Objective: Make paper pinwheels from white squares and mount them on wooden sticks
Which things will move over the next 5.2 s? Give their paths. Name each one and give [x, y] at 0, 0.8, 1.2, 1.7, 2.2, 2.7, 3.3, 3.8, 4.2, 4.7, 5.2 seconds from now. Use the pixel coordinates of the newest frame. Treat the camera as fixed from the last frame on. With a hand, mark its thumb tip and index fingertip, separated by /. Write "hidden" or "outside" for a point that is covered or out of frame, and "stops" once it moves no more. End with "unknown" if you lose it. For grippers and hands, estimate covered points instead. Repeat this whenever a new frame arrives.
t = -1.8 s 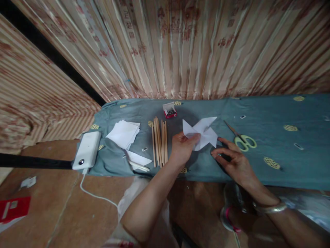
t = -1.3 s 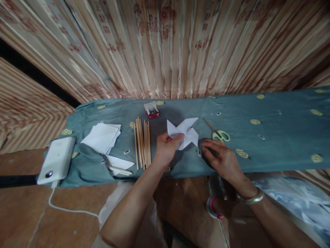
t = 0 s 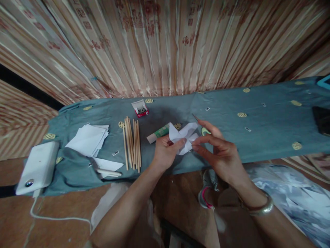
right hand: [194, 145]/[193, 145] [190, 145]/[191, 144] [190, 144]/[191, 144] [190, 144]/[190, 144] [190, 143]/[190, 143] [190, 143]/[195, 130] [190, 144]/[195, 127] [185, 140]/[192, 127] [183, 140]/[188, 128] [183, 139]/[186, 130] [183, 139]/[186, 131]

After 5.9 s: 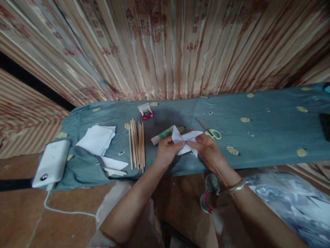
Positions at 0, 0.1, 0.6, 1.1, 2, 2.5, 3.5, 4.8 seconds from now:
white paper pinwheel: [186, 141] [186, 141] [186, 141] [185, 142] [182, 141] [185, 139] [193, 138] [194, 157]
wooden stick: [144, 145] [144, 145] [144, 145] [144, 145] [144, 145] [144, 145] [145, 144] [185, 159]
left hand: [189, 142]/[184, 139] [189, 143]/[184, 140] [189, 143]/[184, 140] [189, 143]/[183, 139] [186, 142]/[182, 138] [168, 133]/[168, 133] [145, 135]/[146, 131] [194, 153]/[191, 155]
right hand: [186, 143]/[189, 133] [186, 143]/[188, 134] [185, 143]/[187, 134] [185, 144]/[187, 135] [184, 141]/[184, 134] [187, 139]/[190, 134] [196, 137]/[196, 131] [204, 157]/[206, 144]

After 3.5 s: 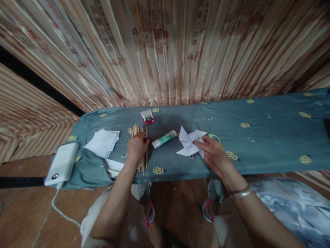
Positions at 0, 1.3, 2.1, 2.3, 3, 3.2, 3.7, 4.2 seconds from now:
white paper pinwheel: [191, 143] [190, 161] [199, 160] [199, 159] [200, 157] [202, 153] [198, 147] [193, 149]
wooden stick: [147, 147] [184, 161] [189, 164] [189, 165] [189, 166] [185, 168] [181, 171] [184, 177]
left hand: [147, 139]/[148, 136] [191, 157]/[189, 159] [194, 163]/[187, 170] [194, 164]/[190, 168] [194, 162]/[192, 168] [194, 161]/[191, 170] [190, 163]/[195, 161] [192, 166]/[194, 166]
right hand: [193, 142]/[194, 136] [200, 161]/[201, 148] [211, 164]/[205, 153] [211, 165]/[206, 154] [212, 161]/[213, 146] [208, 152]/[210, 143] [201, 146]/[202, 141] [194, 148]/[195, 142]

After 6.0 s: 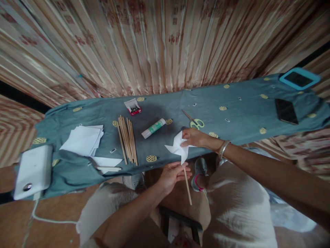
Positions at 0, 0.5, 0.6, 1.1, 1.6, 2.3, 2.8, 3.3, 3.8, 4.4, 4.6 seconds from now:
white paper pinwheel: [179, 147] [180, 147] [179, 147] [179, 147] [180, 146] [179, 144] [176, 125] [170, 112] [169, 109] [183, 114] [182, 113]
wooden stick: [186, 175] [187, 175] [187, 176] [187, 175] [187, 175] [185, 174] [182, 154] [178, 138] [177, 136] [183, 139] [181, 138]
metal thumbtack: hidden hidden hidden hidden hidden hidden [177, 124] [170, 111] [170, 109] [184, 113] [182, 112]
left hand: [189, 163]/[188, 165] [190, 163]/[188, 166] [189, 163]/[188, 166] [189, 163]/[188, 166] [190, 163]/[188, 166] [187, 160]/[186, 163] [185, 142]/[185, 145] [180, 129]/[179, 131] [181, 133]/[179, 131] [189, 138]/[186, 137] [187, 138]/[184, 136]
right hand: [180, 148]/[181, 142] [179, 148]/[181, 141] [178, 148]/[181, 142] [179, 147]/[181, 141] [180, 148]/[183, 141] [177, 141]/[182, 141] [193, 117]/[188, 125] [182, 144]/[181, 146] [177, 144]/[178, 146] [197, 114]/[197, 116] [196, 115]/[196, 119]

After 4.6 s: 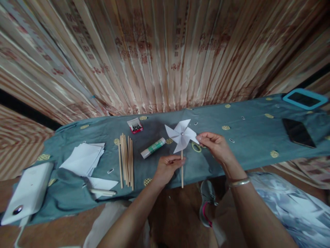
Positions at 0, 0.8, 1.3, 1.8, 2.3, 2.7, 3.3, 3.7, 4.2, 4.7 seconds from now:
white paper pinwheel: [182, 134] [180, 132] [179, 133] [187, 137] [186, 136] [184, 134] [181, 133] [181, 132] [182, 133] [190, 138]
metal thumbtack: [183, 134] [180, 132] [179, 132] [188, 137] [187, 136] [184, 134] [181, 132] [181, 132] [183, 133] [190, 138]
left hand: [188, 161]/[185, 158] [185, 159]/[184, 156] [185, 159]/[183, 156] [190, 165]/[189, 162] [189, 164]/[188, 161] [187, 162]/[185, 159] [185, 160]/[184, 156] [185, 160]/[184, 156] [186, 160]/[184, 157] [193, 168]/[190, 164]
right hand: [196, 138]/[197, 140] [186, 146]/[189, 151] [198, 137]/[198, 147] [204, 132]/[201, 130] [200, 136]/[199, 135] [198, 136]/[197, 138] [189, 143]/[193, 147] [185, 149]/[190, 152] [189, 143]/[192, 153] [202, 134]/[202, 135]

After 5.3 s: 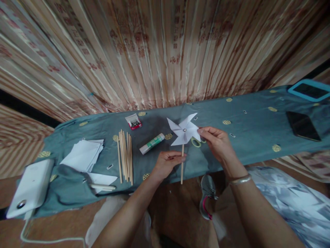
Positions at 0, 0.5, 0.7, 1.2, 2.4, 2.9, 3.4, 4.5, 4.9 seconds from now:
right hand: [197, 131]/[199, 133] [195, 134]/[196, 135] [194, 134]/[195, 136] [190, 137]/[192, 139] [188, 143]/[188, 147] [199, 132]/[199, 133] [196, 135]/[197, 137] [193, 137]/[193, 139] [192, 139]/[191, 141]

